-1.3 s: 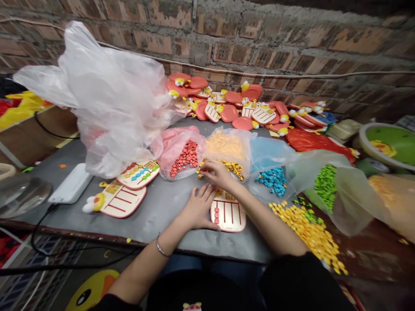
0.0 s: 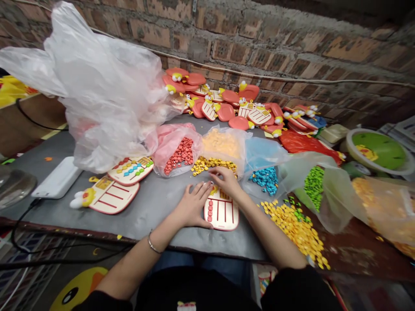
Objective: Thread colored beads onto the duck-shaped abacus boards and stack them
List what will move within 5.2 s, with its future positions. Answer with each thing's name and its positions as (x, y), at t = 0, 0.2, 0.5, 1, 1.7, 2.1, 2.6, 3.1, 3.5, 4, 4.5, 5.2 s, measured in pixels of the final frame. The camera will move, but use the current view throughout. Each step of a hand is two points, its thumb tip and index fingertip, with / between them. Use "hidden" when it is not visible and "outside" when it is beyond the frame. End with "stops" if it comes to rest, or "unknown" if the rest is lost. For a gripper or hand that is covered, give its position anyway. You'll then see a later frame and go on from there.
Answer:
left hand: (215, 227)/(213, 188) (215, 227)/(213, 188) (214, 229)/(215, 188) (214, 229)/(217, 194) stops
right hand: (210, 177)/(207, 175) (199, 171)/(196, 172) (214, 174)/(213, 176) (232, 195)/(230, 199) (228, 189)/(225, 189) (236, 178)/(233, 180) (232, 198)/(227, 197) (232, 202)/(228, 201) (228, 206)/(225, 201) (221, 201)/(219, 198) (210, 177)/(208, 175) (234, 196)/(233, 199)

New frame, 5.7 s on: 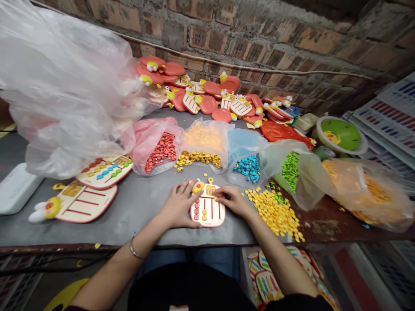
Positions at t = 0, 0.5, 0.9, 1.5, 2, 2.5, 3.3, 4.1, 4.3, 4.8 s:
left hand: (199, 225)/(202, 191) (200, 227)/(203, 192) (200, 227)/(204, 191) (200, 225)/(204, 192) (200, 225)/(204, 192) (201, 223)/(208, 192) (200, 224)/(210, 199) stops
right hand: (215, 197)/(213, 193) (207, 181)/(205, 178) (210, 168)/(205, 167) (219, 195)/(217, 189) (208, 200)/(206, 199) (241, 171)/(237, 169) (221, 196)/(219, 200) (249, 181)/(246, 179) (241, 182)/(237, 181) (218, 197)/(217, 199)

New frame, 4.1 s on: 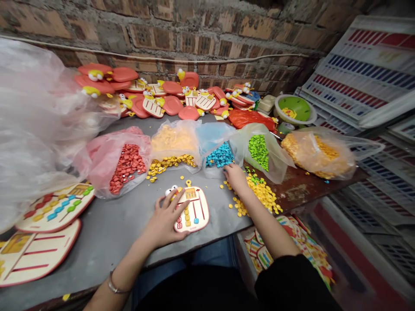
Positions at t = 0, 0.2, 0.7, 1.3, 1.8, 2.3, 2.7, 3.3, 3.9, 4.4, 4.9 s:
left hand: (185, 230)/(190, 203) (186, 230)/(190, 203) (187, 231)/(190, 202) (186, 230)/(190, 203) (186, 233)/(190, 203) (184, 230)/(190, 203) (190, 233)/(191, 203) (187, 233)/(191, 201) (188, 229)/(199, 208) (195, 229)/(199, 211) (195, 230)/(201, 213)
right hand: (225, 172)/(223, 171) (217, 176)/(213, 175) (197, 197)/(197, 200) (226, 175)/(221, 173) (207, 186)/(204, 187) (198, 189)/(197, 195) (200, 192)/(197, 197) (195, 208)/(187, 203) (209, 165)/(205, 163) (208, 168)/(206, 169) (201, 189)/(197, 188)

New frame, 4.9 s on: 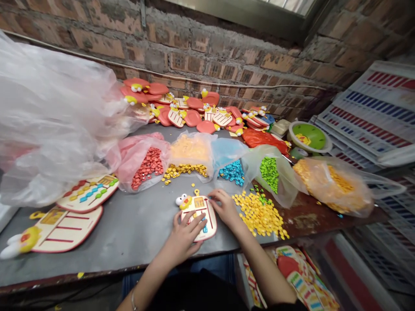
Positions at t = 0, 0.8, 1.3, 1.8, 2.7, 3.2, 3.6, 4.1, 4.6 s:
left hand: (201, 238)/(208, 222) (200, 239)/(203, 215) (199, 237)/(203, 215) (199, 237)/(203, 215) (199, 236)/(203, 214) (196, 237)/(199, 212) (197, 233)/(198, 209) stops
right hand: (211, 199)/(207, 197) (207, 209)/(205, 214) (258, 188)/(254, 189) (256, 188)/(252, 186) (209, 208)/(205, 199) (207, 212)/(204, 200) (250, 192)/(247, 191) (214, 196)/(210, 197) (237, 198)/(234, 199)

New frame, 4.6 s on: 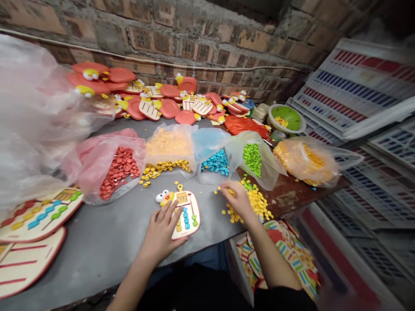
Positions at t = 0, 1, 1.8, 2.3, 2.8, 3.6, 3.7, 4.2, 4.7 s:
right hand: (222, 189)/(219, 191) (187, 204)/(185, 199) (237, 177)/(233, 175) (234, 175)/(232, 174) (189, 194)/(187, 195) (176, 182)/(175, 186) (177, 182)/(176, 186) (180, 185)/(180, 188) (186, 195)/(189, 198)

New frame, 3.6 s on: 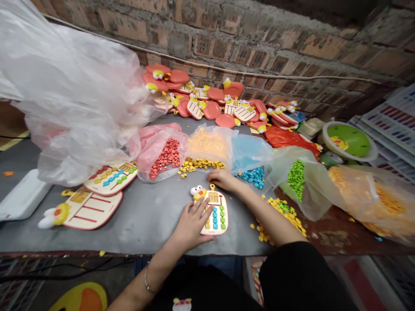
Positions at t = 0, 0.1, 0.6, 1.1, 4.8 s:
duck-shaped abacus board: (225, 121) (225, 121) (225, 121) (225, 121) (232, 106)
left hand: (214, 238)/(213, 207) (214, 238)/(213, 207) (215, 238)/(213, 207) (215, 238)/(213, 207) (179, 206)/(185, 199)
right hand: (210, 180)/(208, 184) (211, 181)/(209, 185) (216, 185)/(214, 187) (218, 195)/(221, 200) (235, 85)/(235, 80)

